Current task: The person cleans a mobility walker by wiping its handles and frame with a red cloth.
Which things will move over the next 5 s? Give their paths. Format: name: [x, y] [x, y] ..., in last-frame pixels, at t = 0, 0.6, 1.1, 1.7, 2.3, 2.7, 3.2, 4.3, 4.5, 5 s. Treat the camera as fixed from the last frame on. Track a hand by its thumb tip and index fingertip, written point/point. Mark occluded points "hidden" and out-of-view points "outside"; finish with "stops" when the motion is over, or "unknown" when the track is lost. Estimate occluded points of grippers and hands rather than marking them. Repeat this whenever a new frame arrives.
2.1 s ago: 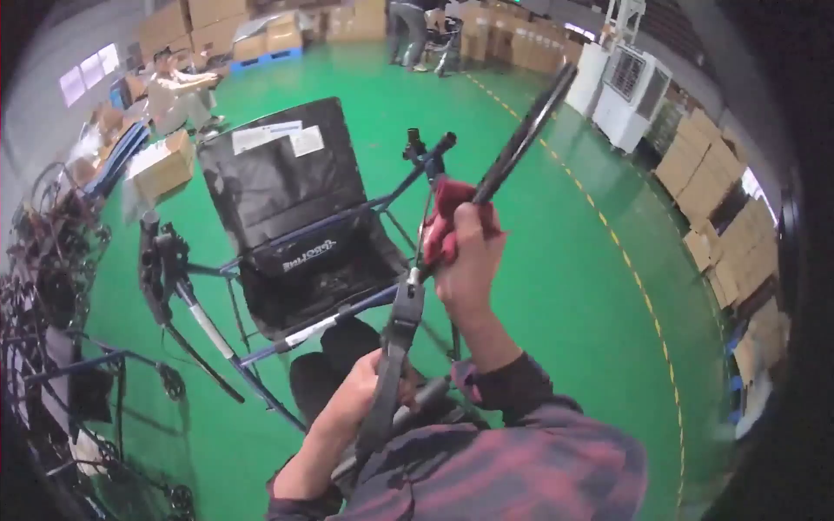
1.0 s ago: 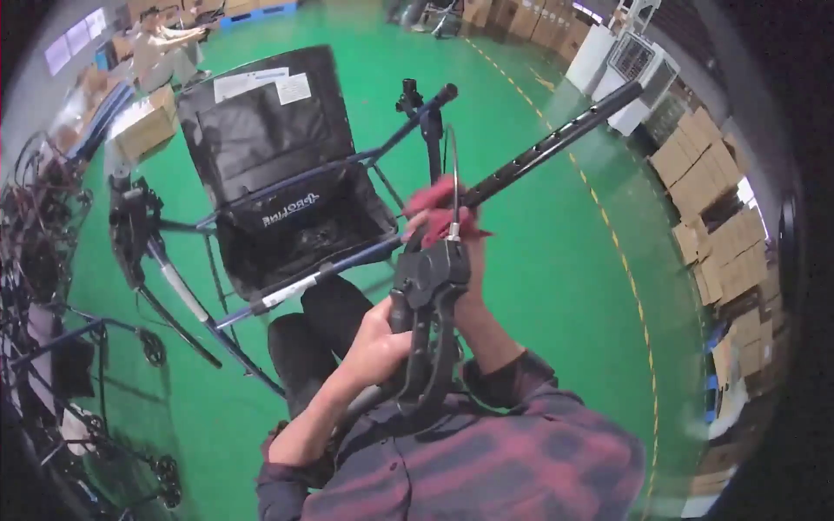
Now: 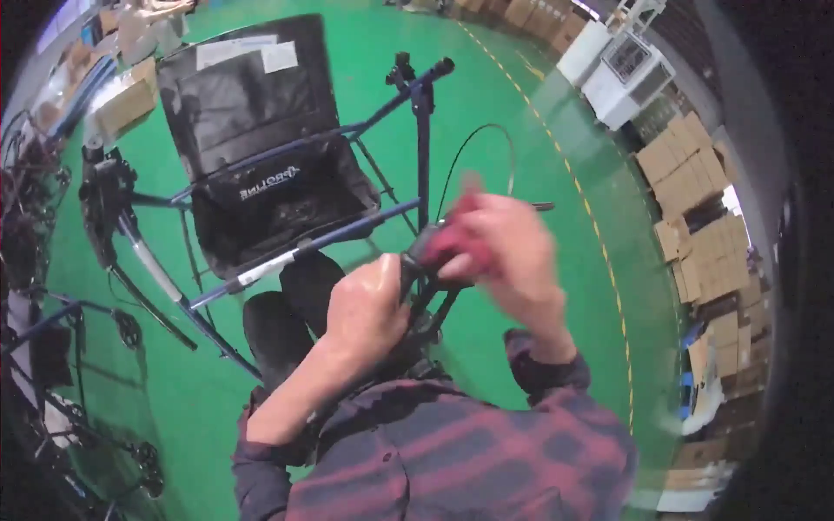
red cloth: [459, 240] [431, 241] [467, 210] [425, 53] [432, 232] [512, 106] [485, 108] [456, 250] [455, 259] [506, 283]
black walker handle with brake lever: [427, 260] [433, 277] [451, 256] [470, 260] [402, 248] [484, 118] [468, 110] [442, 103] stops
curved padded backrest bar: [356, 373] [356, 373] [356, 373] [356, 373] [356, 373] [356, 373] [356, 373] [332, 387] [336, 396] [352, 455]
left hand: [399, 293]/[398, 275] [406, 279]/[408, 273] [405, 271]/[412, 253] [418, 272]/[424, 260] [377, 250]/[380, 237] [311, 224]/[301, 179] [203, 377]/[199, 367] [275, 437]/[269, 426] [269, 447]/[262, 433] [279, 506]/[270, 499]
right hand: [463, 252]/[476, 221] [435, 240]/[440, 243] [473, 219]/[472, 224] [441, 62]/[436, 55] [455, 243]/[425, 210] [514, 112]/[499, 83] [486, 98]/[473, 85] [465, 221]/[449, 222] [465, 231]/[445, 233] [522, 258]/[499, 259]

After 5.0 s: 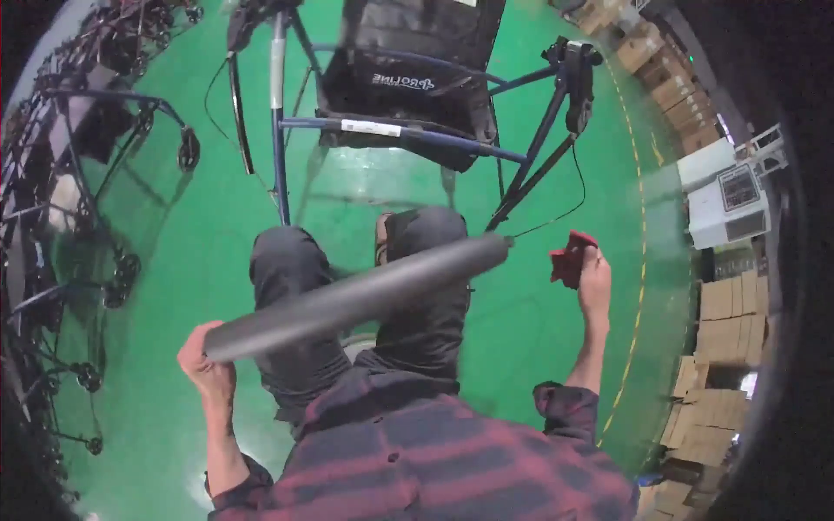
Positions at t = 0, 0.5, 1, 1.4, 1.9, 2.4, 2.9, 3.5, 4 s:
red cloth: [569, 260] [559, 326] [593, 361] [635, 316] [577, 295] [531, 380] [565, 339] [561, 396] [607, 399]
curved padded backrest bar: [358, 298] [315, 339] [343, 310] [377, 271] [388, 301] [421, 352] [431, 347] [437, 286] [702, 90]
left hand: [225, 341]/[222, 328] [205, 401]/[212, 400] [209, 376]/[217, 382] [229, 329]/[231, 339] [219, 316]/[222, 321] [218, 313]/[221, 310] [212, 310]/[217, 307] [212, 271]/[214, 279] [306, 285]/[313, 248]
right hand: [594, 243]/[572, 236] [589, 315]/[568, 309] [628, 353]/[603, 350] [657, 327]/[628, 312] [572, 322]/[588, 295] [547, 370]/[555, 357] [553, 343]/[560, 338] [577, 364]/[586, 358] [669, 391]/[662, 393]

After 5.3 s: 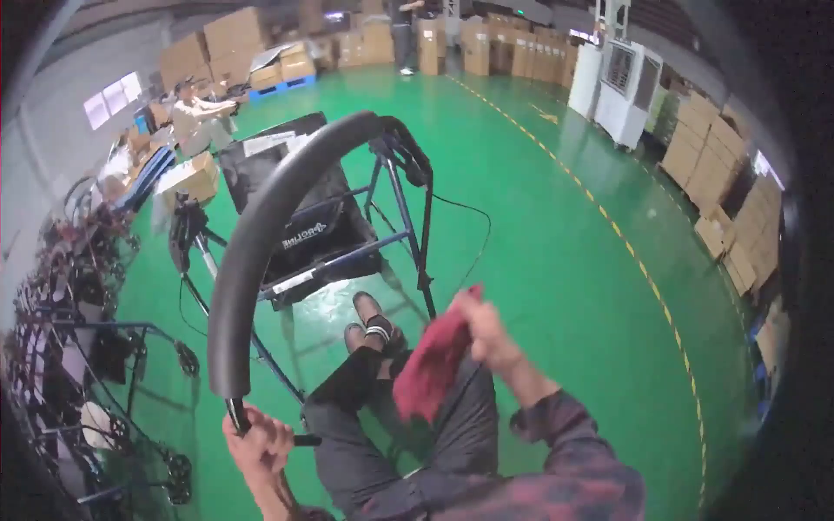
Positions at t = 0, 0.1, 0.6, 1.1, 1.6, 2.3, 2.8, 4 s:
red cloth: [434, 362] [469, 287] [528, 196] [531, 217] [553, 301] [495, 325] [506, 367] [424, 302]
curved padded backrest bar: [267, 215] [284, 222] [366, 257] [381, 294] [404, 343] [99, 219] [195, 199] [242, 270]
left hand: [265, 423]/[250, 414] [268, 434]/[255, 425] [289, 448]/[282, 434] [285, 448]/[283, 430] [253, 426]/[246, 413] [184, 380]/[174, 378] [225, 289]/[224, 292] [275, 366]/[276, 367]
right hand: [461, 303]/[451, 311] [515, 249]/[500, 255] [536, 188]/[515, 194] [515, 233]/[512, 212] [544, 293]/[538, 279] [495, 296]/[494, 302] [509, 338]/[506, 342] [417, 277]/[418, 282]

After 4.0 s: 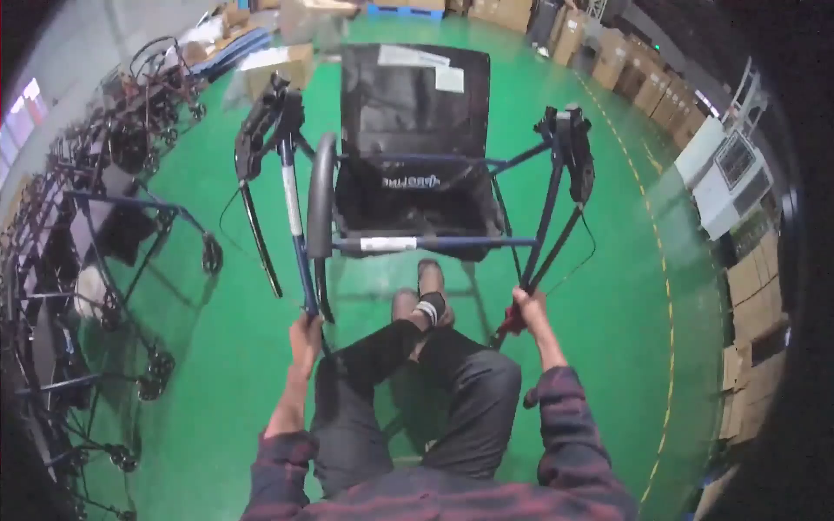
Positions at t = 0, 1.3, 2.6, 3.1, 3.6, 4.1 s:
red cloth: [512, 320] hidden [525, 450] [510, 432] [495, 413] [479, 393]
blue walker with raised seat: [412, 186] [398, 26] stops
left hand: [318, 322]/[318, 322] [292, 419]/[291, 414] [309, 493]/[308, 486] [294, 473]/[291, 465] [241, 404]/[240, 399] [147, 307]/[138, 305]
right hand: [519, 291]/[516, 296] [507, 423]/[507, 427] [524, 443]/[524, 444] [514, 431]/[515, 432] [498, 382]/[500, 384] [473, 381]/[474, 385]

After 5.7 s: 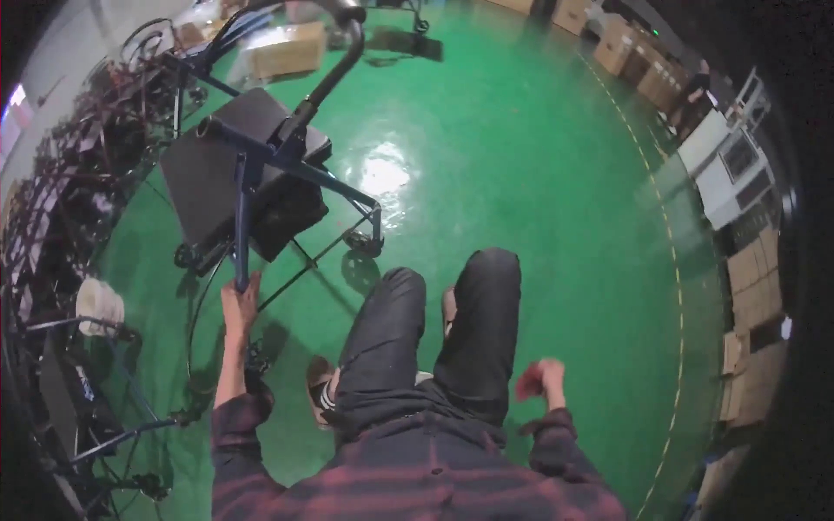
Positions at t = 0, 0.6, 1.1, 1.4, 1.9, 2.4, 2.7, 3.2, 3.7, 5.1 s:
red cloth: [529, 382] [370, 199] [392, 232] [373, 219] [390, 222] [389, 248] [366, 251] [326, 273] [398, 178] [411, 158]
blue walker with lowered seat and backrest: [245, 176] [274, 155] [286, 160] [280, 161] [282, 157] [305, 146] [316, 141] [301, 136] [294, 143] [297, 146]
left hand: [257, 275]/[251, 295] [262, 253]/[255, 269] [255, 256]/[248, 270] [253, 257]/[245, 274] [253, 254]/[246, 271] [246, 230]/[241, 243] [255, 238]/[249, 235] [285, 227]/[277, 226] [255, 215]/[249, 215] [229, 210]/[225, 221]
right hand: [536, 365]/[534, 367] [384, 185]/[376, 187] [407, 218]/[394, 222] [390, 209]/[380, 212] [401, 210]/[389, 215] [403, 235]/[390, 234] [376, 248]/[369, 247] [333, 277]/[329, 274] [389, 189]/[390, 186] [413, 172]/[413, 155]

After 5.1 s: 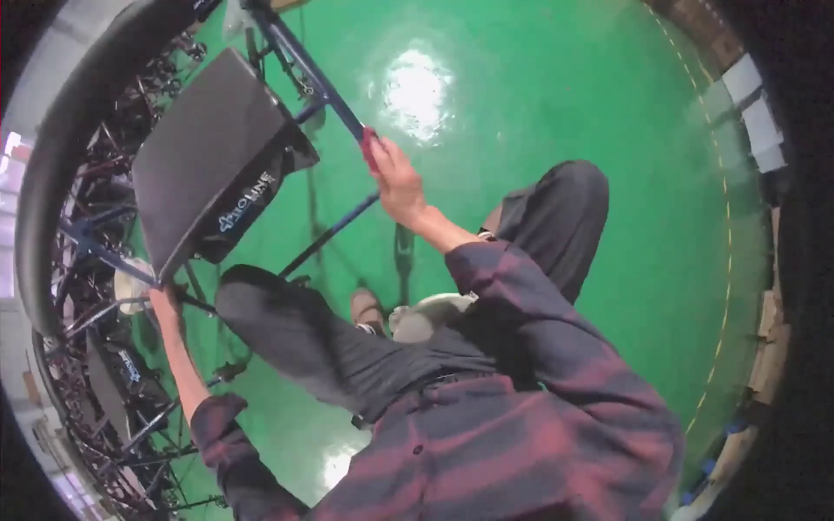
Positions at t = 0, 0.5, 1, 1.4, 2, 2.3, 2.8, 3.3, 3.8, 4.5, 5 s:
red cloth: [371, 151] [381, 181] [377, 179] [327, 225] [383, 205] [396, 158] [424, 172] [449, 166] [422, 174] hidden hidden
blue walker with lowered seat and backrest: [219, 163] [217, 168] [213, 169] [213, 170] [213, 166] [202, 167] [199, 174] [223, 160] [250, 147] [261, 135] [266, 133]
left hand: [167, 278]/[173, 281] [170, 281]/[177, 283] [173, 285]/[178, 286] [172, 284]/[177, 281] [174, 279]/[176, 271] [171, 282]/[172, 274] [189, 284]/[180, 277] [378, 218]/[369, 193] [400, 193]/[393, 184] [408, 189]/[405, 180] [411, 196]/[408, 186]
right hand: [377, 173]/[372, 147] [385, 190]/[378, 180] [373, 193]/[369, 182] [328, 240]/[325, 231] [389, 205]/[384, 181] [397, 159]/[388, 164] [419, 166]/[428, 175] [447, 159]/[445, 165] [422, 172]/[417, 177] [401, 154]/[401, 160] [394, 156]/[396, 163]

